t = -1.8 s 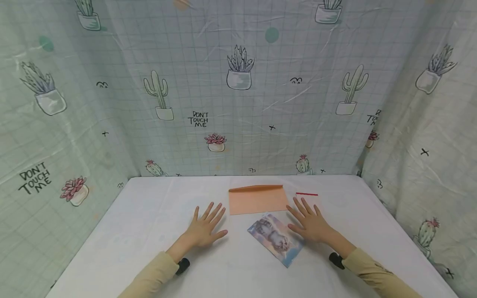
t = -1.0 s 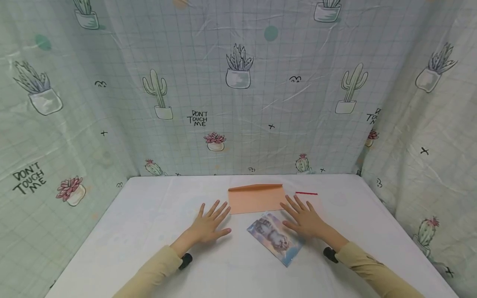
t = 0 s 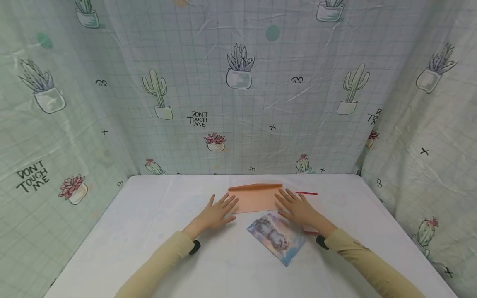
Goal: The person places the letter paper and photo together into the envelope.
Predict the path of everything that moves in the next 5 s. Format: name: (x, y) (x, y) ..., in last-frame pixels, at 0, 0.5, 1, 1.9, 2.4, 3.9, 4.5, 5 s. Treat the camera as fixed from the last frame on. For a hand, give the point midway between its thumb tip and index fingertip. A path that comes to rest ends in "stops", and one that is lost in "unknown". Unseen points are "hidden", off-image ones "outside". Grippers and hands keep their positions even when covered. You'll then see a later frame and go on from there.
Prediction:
right hand: (276, 204) (275, 196) (270, 197) (268, 198) stops

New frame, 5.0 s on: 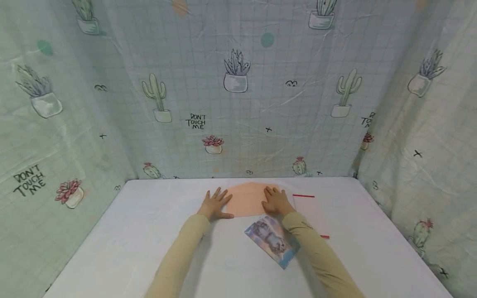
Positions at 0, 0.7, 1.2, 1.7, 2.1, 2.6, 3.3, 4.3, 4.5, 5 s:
right hand: (263, 196) (264, 202) (271, 210) (278, 226) (280, 238) (278, 244) (276, 244) (277, 243) (279, 241) (283, 232)

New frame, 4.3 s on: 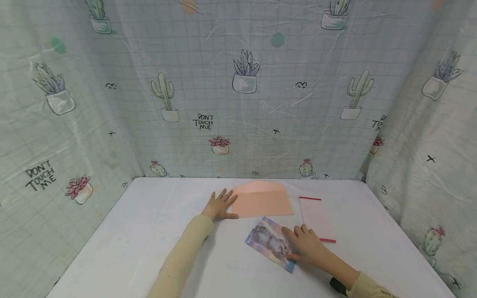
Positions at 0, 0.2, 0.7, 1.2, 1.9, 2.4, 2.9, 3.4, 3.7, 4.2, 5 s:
cat photo: (276, 244) (276, 244) (275, 241) (277, 236) (277, 228) (277, 221) (282, 218) (282, 212) (286, 204) (286, 191) (280, 183)
right hand: (283, 246) (285, 243) (290, 234) (292, 226) (293, 214) (292, 206) (294, 201) (297, 194) (301, 186) (302, 177) (296, 171)

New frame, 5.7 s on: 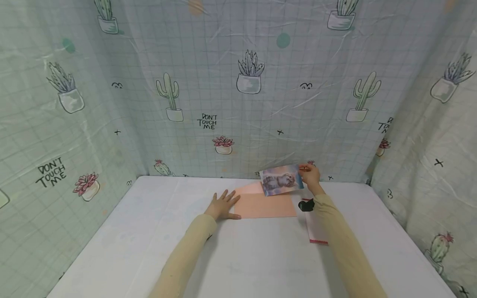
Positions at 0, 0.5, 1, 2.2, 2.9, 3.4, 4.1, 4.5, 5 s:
cat photo: (281, 180) (280, 179) (274, 182) (265, 188) (264, 191) stops
right hand: (298, 168) (296, 169) (288, 168) (277, 177) (278, 182) (277, 185) (278, 190) (279, 191) (277, 194)

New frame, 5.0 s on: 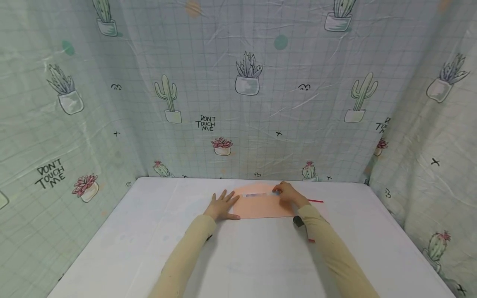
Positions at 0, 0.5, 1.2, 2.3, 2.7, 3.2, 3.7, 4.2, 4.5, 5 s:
right hand: (276, 195) (267, 195) (257, 195) (258, 200) (260, 202) (264, 203) (271, 205) (285, 205) (293, 206) (301, 203)

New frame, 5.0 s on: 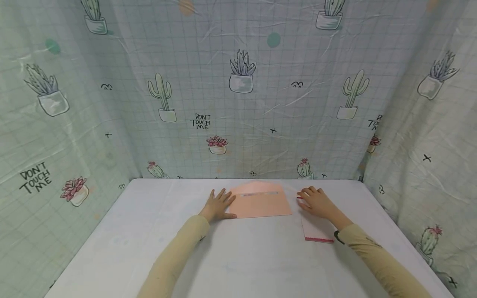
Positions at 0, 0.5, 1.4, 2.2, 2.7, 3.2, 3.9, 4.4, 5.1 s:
red-edged letter paper: (316, 222) (317, 217) (315, 219) (318, 218) (325, 217) (326, 212) (308, 194) (298, 188) (296, 177)
right hand: (297, 200) (300, 202) (300, 206) (306, 202) (318, 193) (328, 189) (323, 184) (315, 183) (315, 174)

